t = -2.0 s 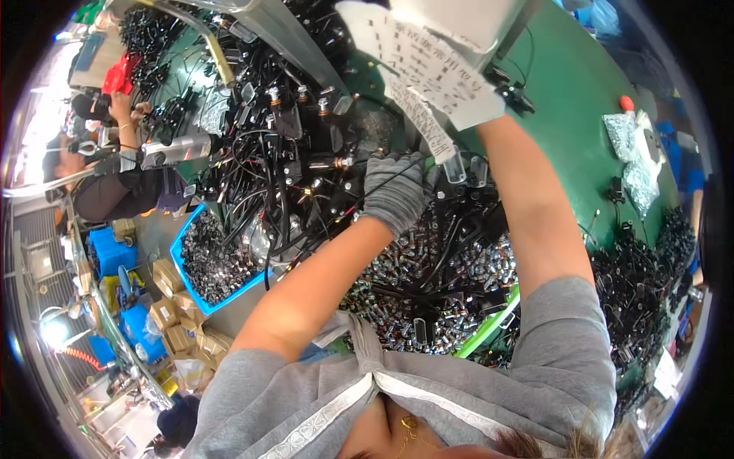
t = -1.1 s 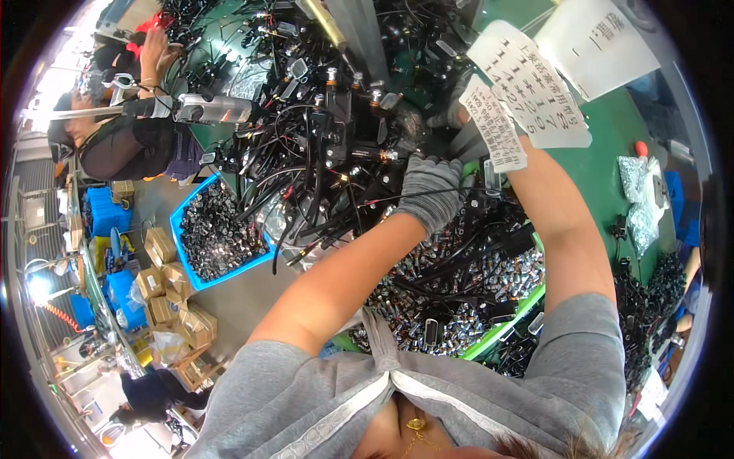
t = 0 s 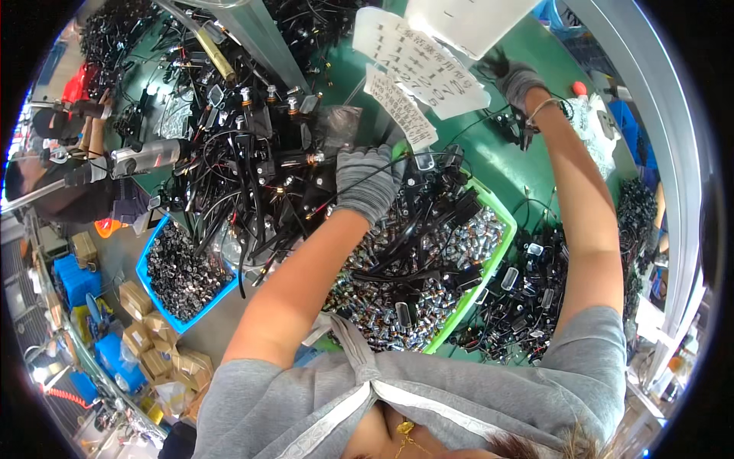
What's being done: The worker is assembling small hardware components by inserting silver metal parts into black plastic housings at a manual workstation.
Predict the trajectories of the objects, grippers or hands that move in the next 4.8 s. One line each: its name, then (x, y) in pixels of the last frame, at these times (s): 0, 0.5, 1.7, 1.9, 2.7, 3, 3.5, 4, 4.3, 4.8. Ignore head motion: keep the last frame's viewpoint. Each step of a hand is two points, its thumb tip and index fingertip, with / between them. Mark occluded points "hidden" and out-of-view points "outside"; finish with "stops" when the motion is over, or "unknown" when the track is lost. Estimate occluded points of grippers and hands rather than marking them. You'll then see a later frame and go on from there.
bunch of black brake lever housings with wires: (500, 69) (483, 126) (457, 85) (475, 95) (528, 138) (480, 124) (473, 120) (474, 118) (466, 120) (518, 113)
right hand: (491, 65)/(491, 61) (478, 105)/(485, 101) (450, 94)/(459, 89) (465, 112)/(477, 94) (532, 150)/(544, 133) (493, 148)/(491, 132) (493, 149)/(490, 133) (487, 130)/(489, 120) (481, 143)/(486, 141) (522, 136)/(531, 126)

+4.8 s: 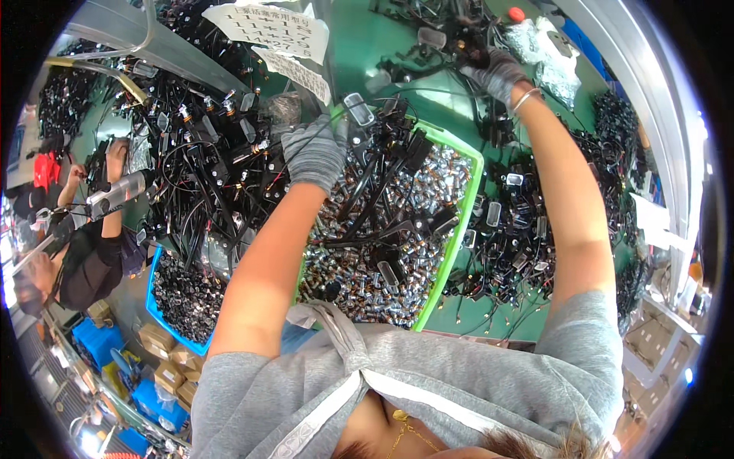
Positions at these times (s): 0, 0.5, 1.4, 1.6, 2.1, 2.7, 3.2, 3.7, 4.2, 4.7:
bunch of black brake lever housings with wires: (454, 48) (425, 233) (387, 217) stops
black brake lever housing: hidden hidden hidden hidden (288, 275) (251, 273) (332, 256) (331, 248) (341, 284) (355, 281)
left hand: (342, 122)/(326, 123) (341, 120)/(328, 121) (340, 133)/(325, 124) (343, 125)/(328, 123) (317, 313)/(318, 281) (236, 300)/(239, 289) (307, 282)/(307, 282) (307, 272)/(319, 260) (317, 298)/(326, 278) (329, 291)/(330, 264)
right hand: (464, 70)/(472, 58) (440, 148)/(446, 141) (482, 122)/(498, 112) (514, 147)/(529, 143) (398, 314)/(418, 295) (369, 302)/(375, 288) (350, 297)/(354, 279) (358, 295)/(370, 281) (351, 298)/(367, 283) (352, 292)/(367, 286)

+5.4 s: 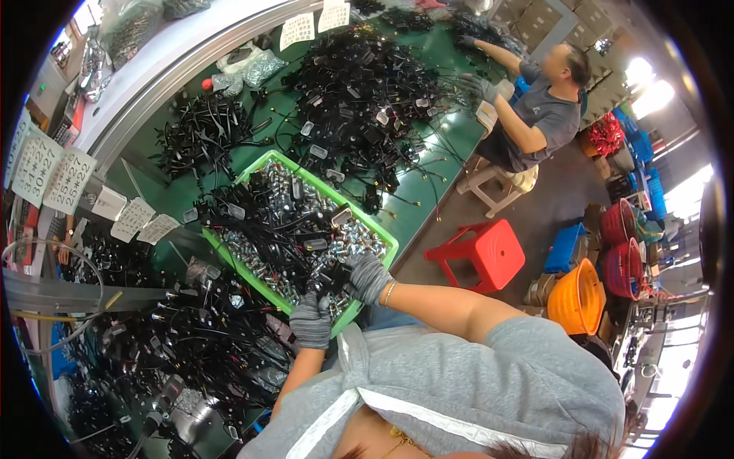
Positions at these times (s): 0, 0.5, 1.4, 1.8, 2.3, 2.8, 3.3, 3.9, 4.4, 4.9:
black brake lever housing: (331, 277) (336, 277) (332, 283) (314, 279) (336, 261) (352, 266) stops
left hand: (325, 296)/(316, 290) (329, 297)/(318, 294) (326, 300)/(313, 305) (312, 303)/(296, 299) (332, 291)/(312, 288) (344, 291)/(326, 286) stops
right hand: (344, 286)/(338, 270) (346, 281)/(352, 269) (361, 263)/(350, 252) (365, 253)/(354, 245) (357, 245)/(351, 237) (366, 251)/(359, 245) (363, 244)/(353, 241) stops

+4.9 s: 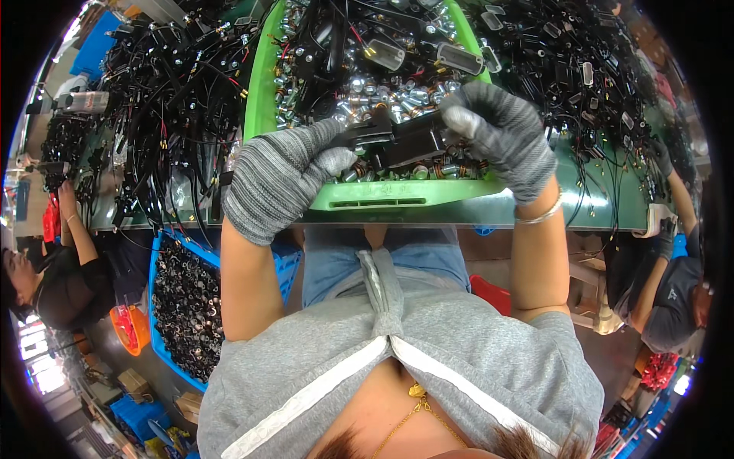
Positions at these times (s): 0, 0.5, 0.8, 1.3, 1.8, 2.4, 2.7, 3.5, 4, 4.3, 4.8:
black brake lever housing: (406, 138) (273, 73) (277, 72) (402, 114) (395, 105) (378, 83) (382, 85) (384, 86) (388, 96) (401, 119) (401, 124)
silver bolt with copper washers: hidden hidden (399, 115) (480, 59) (452, 76) hidden hidden hidden hidden hidden hidden
left hand: (351, 159)/(338, 127) (244, 122)/(240, 106) (242, 123)/(240, 105) (348, 143)/(329, 123) (346, 143)/(324, 125) (322, 129)/(299, 112) (327, 129)/(300, 110) (333, 128)/(307, 113) (336, 134)/(310, 118) (344, 149)/(327, 126) (352, 151)/(337, 123)
right hand: (457, 106)/(451, 102) (447, 125)/(439, 103) (422, 136)/(411, 112) (483, 73)/(475, 41) (463, 84)/(463, 57) (420, 140)/(402, 116) (436, 123)/(419, 119) (436, 143)/(421, 127) (468, 111)/(468, 55) (460, 103)/(465, 45) (454, 110)/(454, 76)

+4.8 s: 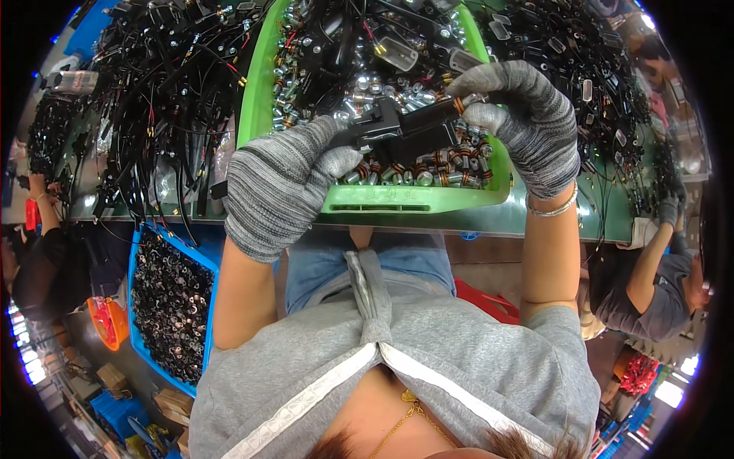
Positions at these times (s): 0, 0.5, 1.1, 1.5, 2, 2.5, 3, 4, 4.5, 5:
black brake lever housing: (409, 130) (412, 133) (371, 146) (371, 145) (367, 135) (325, 100) (120, 17) hidden hidden hidden
silver bolt with copper washers: (468, 102) (470, 106) (429, 110) (395, 115) (398, 110) hidden hidden hidden hidden hidden
black brake lever housing: hidden hidden hidden hidden hidden hidden hidden (315, 93) (260, 91) (309, 75)
left hand: (356, 154)/(342, 124) (357, 160)/(338, 133) (332, 163)/(310, 143) (325, 159)/(307, 138) (321, 158)/(307, 136) (313, 132)/(294, 109) (106, 25)/(113, 25) outside (143, 84)/(74, 110) (287, 105)/(258, 70)
right hand: (467, 122)/(471, 87) (470, 126)/(473, 92) (449, 113)/(443, 105) (434, 115)/(436, 105) (447, 95)/(443, 122) (448, 68)/(442, 83) (442, 177)/(445, 158) (460, 185)/(452, 174) (402, 128)/(382, 111) (386, 164)/(366, 144)

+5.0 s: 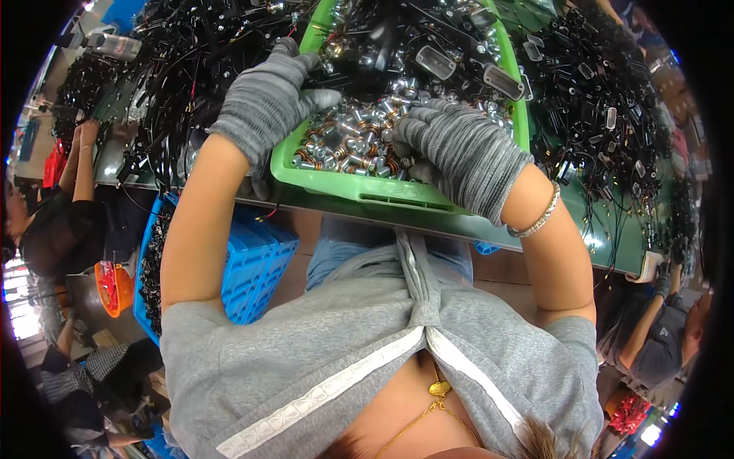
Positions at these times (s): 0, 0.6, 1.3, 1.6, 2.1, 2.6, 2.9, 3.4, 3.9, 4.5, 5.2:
black brake lever housing: (353, 71) (400, 123) (416, 147) (420, 149) (423, 160) (429, 162) (429, 158) outside hidden hidden hidden
silver bolt with copper washers: hidden (478, 109) (475, 125) (472, 127) (473, 144) (480, 144) (479, 147) hidden hidden hidden hidden
black brake lever housing: (502, 81) (502, 81) (502, 81) (502, 81) (502, 81) (502, 81) (502, 81) (499, 71) (427, 100) (395, 129) (409, 147)
silver bolt with copper washers: hidden hidden hidden hidden hidden hidden hidden hidden hidden (481, 129) (461, 131)
left hand: (330, 96)/(304, 60) (354, 155)/(327, 124) (366, 166)/(338, 135) (375, 165)/(346, 141) (375, 173)/(345, 145) (385, 180)/(354, 158) (389, 182)/(352, 151) outside (373, 85)/(390, 48) (386, 166)/(360, 104) (401, 171)/(384, 119)
right hand: (417, 163)/(401, 142) (475, 124)/(491, 90) (474, 136)/(478, 112) (467, 139)/(478, 116) (477, 135)/(474, 135) (492, 148)/(490, 131) (499, 118)/(493, 145) (483, 92)/(479, 62) (514, 104)/(537, 51) (482, 135)/(482, 113) (460, 142)/(461, 118)

